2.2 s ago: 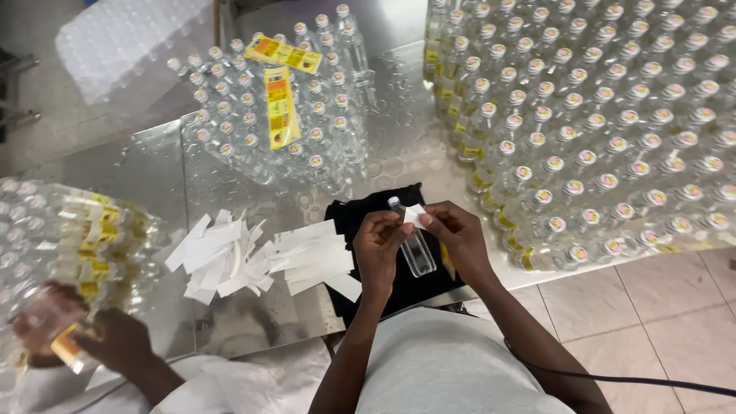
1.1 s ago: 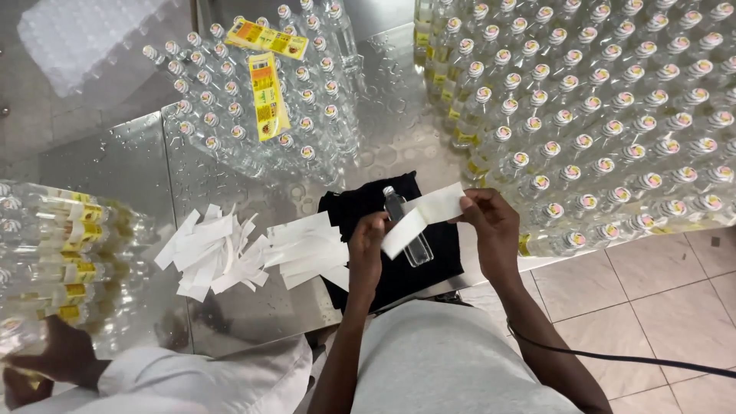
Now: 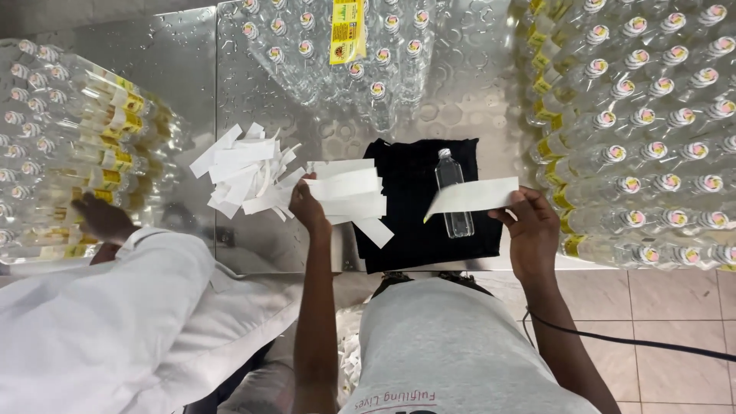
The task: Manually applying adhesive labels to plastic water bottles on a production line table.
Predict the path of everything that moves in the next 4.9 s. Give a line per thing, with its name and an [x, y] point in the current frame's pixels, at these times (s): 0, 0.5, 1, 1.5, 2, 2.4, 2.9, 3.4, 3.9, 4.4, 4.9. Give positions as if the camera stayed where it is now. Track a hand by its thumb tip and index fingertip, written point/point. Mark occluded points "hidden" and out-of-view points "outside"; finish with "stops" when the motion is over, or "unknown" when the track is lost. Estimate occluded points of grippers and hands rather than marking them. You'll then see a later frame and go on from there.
clear plastic bottle: [453, 195] [453, 195] [453, 195] [453, 195] [453, 195] [453, 195] [452, 195] [443, 186] [427, 195] [432, 204] [530, 187]
yellow adhesive label: [471, 195] [472, 197] [442, 194] [455, 214] [453, 220] [453, 221] [454, 220] [462, 212] [460, 203] [455, 229] [475, 194]
left hand: [301, 180]/[307, 174] [459, 221]/[451, 192] [431, 197]/[419, 186] [441, 218]/[434, 215] [442, 220]/[429, 217] [442, 221]/[430, 219] [445, 220]/[434, 220] [418, 201]/[409, 193] [418, 166]/[402, 164] [435, 175]/[415, 157] [492, 224]/[472, 179]
right hand: [517, 195]/[510, 190] [501, 192]/[496, 186] [473, 234]/[463, 236] [478, 209]/[481, 210] [473, 215]/[477, 212] [472, 215]/[477, 213] [466, 216]/[472, 216] [460, 225]/[484, 198] [437, 232]/[451, 205] [459, 232]/[456, 208] [513, 191]/[549, 169]

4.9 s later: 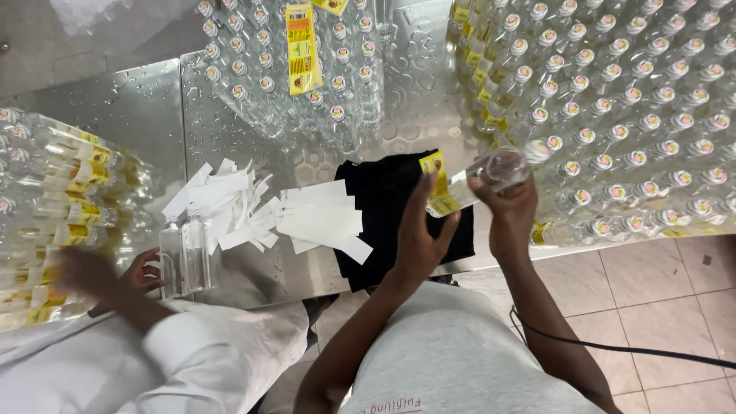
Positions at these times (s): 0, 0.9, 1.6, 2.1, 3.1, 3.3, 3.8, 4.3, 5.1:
clear plastic bottle: [485, 177] [450, 181] outside outside outside stops
clear plastic bottle: hidden outside outside outside [433, 163] [428, 201] [419, 203] stops
yellow adhesive label: [440, 193] [425, 204] [444, 3] outside outside stops
yellow adhesive label: [301, 49] [301, 49] [301, 49] [301, 49] [301, 49] [304, 44] [345, 123] [417, 190] [447, 177]
white backing paper strip: hidden hidden hidden hidden hidden hidden hidden [417, 187] [399, 175]
left hand: [457, 214]/[432, 175] [449, 209]/[421, 160] [401, 173]/[396, 163] [400, 167]/[398, 160] [306, 98]/[307, 87] [301, 98]/[307, 78] [337, 137]/[333, 120] [407, 190]/[402, 175] [374, 184]/[365, 179]
right hand: [470, 180]/[497, 157] [459, 180]/[452, 144] outside outside [426, 135]/[436, 122] [407, 176]/[423, 167] [425, 179]/[427, 160] [409, 200]/[414, 173] [466, 180]/[466, 186]

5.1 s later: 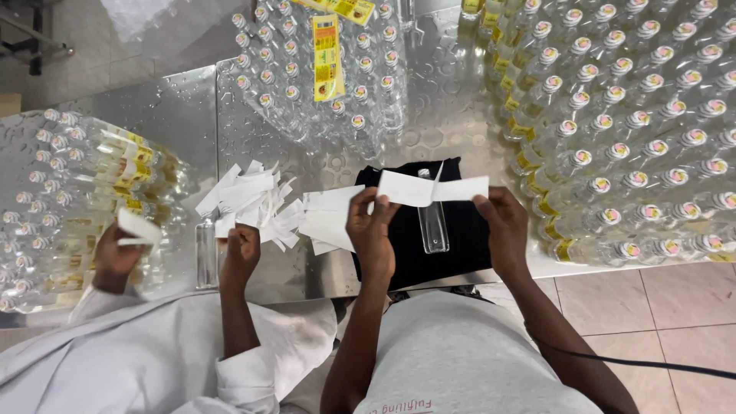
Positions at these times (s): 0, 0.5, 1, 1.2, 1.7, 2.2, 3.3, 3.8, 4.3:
yellow adhesive label: [458, 190] [433, 225] [445, 200] [462, 206] [428, 211] [463, 199] [433, 232] stops
white backing paper strip: [406, 189] [430, 250] [439, 208] [414, 211] [371, 218] [337, 216] [337, 216] hidden hidden
left hand: [383, 195]/[375, 189] [431, 204]/[418, 190] [449, 227]/[435, 191] [426, 207]/[435, 192] [344, 209]/[354, 201] [393, 215]/[386, 204] [420, 234]/[413, 236] stops
right hand: [477, 194]/[477, 200] [445, 209]/[449, 192] [452, 203]/[453, 201] [434, 214]/[431, 210] [462, 209]/[457, 205] [482, 198]/[475, 199] [444, 230]/[451, 233] stops

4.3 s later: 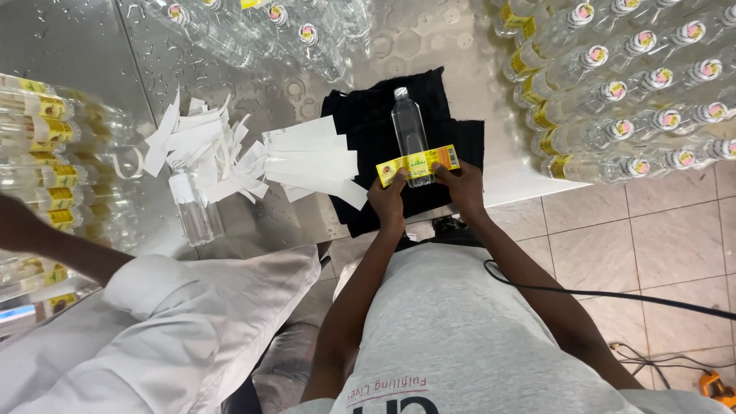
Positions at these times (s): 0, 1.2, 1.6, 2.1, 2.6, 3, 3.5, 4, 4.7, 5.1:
clear plastic bottle: [411, 136] [409, 133] [447, 151] [539, 101] [490, 139] [462, 95] outside outside outside outside
clear plastic bottle: hidden hidden outside outside outside outside outside outside outside [423, 136]
yellow adhesive label: [417, 164] [446, 139] [474, 169] [458, 107] [448, 162] [432, 133] outside stops
left hand: [407, 167]/[399, 168] [411, 104]/[380, 96] [451, 117]/[417, 103] [497, 163]/[462, 107] [482, 181]/[451, 128] [468, 143]/[424, 88] [378, 119]/[357, 103] [361, 90]/[356, 80] [264, 18]/outside [242, 20]/[234, 7]
right hand: [429, 165]/[434, 164] [427, 166]/[443, 126] [476, 166]/[463, 135] [507, 111]/[550, 71] [467, 164]/[495, 104] [475, 98]/[486, 28] outside outside outside [397, 121]/[411, 90]

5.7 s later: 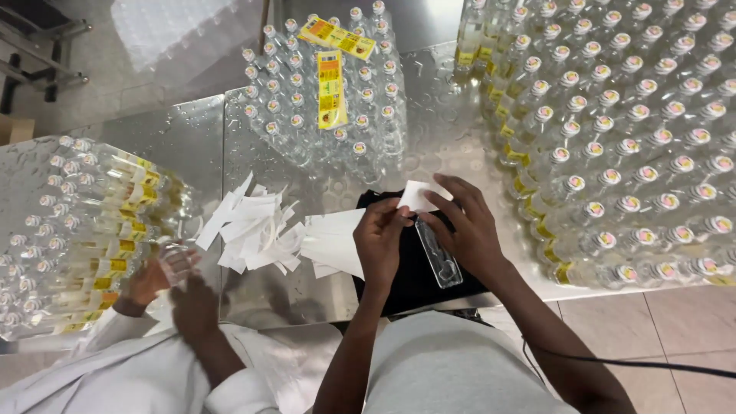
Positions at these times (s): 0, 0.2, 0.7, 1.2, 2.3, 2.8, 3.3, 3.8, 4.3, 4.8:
yellow adhesive label: [421, 195] [437, 216] [472, 213] [438, 237] [428, 246] [484, 229] [435, 235] [441, 254] [443, 268] [443, 271]
white backing paper strip: [416, 195] [432, 214] [435, 213] [438, 244] [399, 246] [329, 226] [340, 221] hidden hidden hidden
left hand: [402, 209]/[398, 200] [421, 218]/[419, 210] [414, 222]/[412, 218] [423, 224]/[424, 215] [385, 228]/[399, 220] [315, 231]/[292, 225] [429, 251]/[411, 233] [425, 260]/[422, 260] [428, 274]/[421, 275] [429, 276]/[421, 276]
right hand: [421, 209]/[424, 190] [425, 225]/[429, 203] [483, 207]/[484, 209] [465, 226]/[473, 203] [438, 241]/[434, 240] [499, 226]/[492, 223] [443, 244]/[433, 230] [457, 249]/[457, 256] [452, 264]/[458, 270] [454, 266]/[460, 271]

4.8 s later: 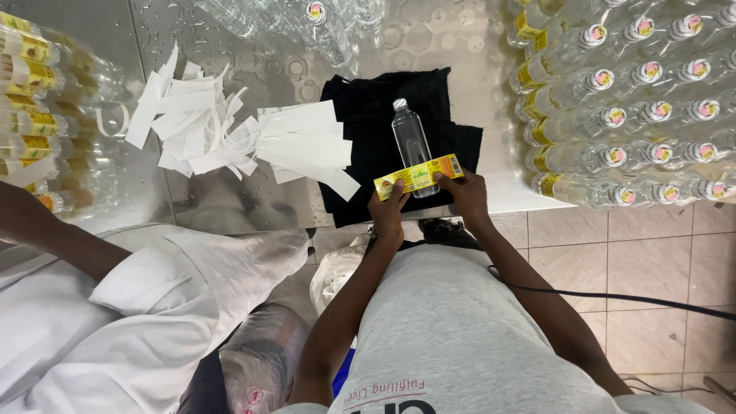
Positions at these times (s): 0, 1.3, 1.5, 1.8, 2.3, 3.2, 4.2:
clear plastic bottle: [414, 147] [377, 136] [377, 135] [400, 147] [521, 116] [464, 12] hidden
yellow adhesive label: [419, 176] [418, 147] [419, 162] [428, 179] [439, 107] [434, 59] hidden
left hand: [402, 180]/[394, 179] [371, 108]/[347, 102] [391, 112]/[360, 97] [407, 116]/[380, 89] [453, 171]/[440, 133] [436, 99]/[400, 50] outside
right hand: [431, 172]/[437, 176] [400, 184]/[413, 147] [403, 171]/[422, 125] [437, 168]/[429, 147] [477, 129]/[525, 95] [470, 19]/outside outside

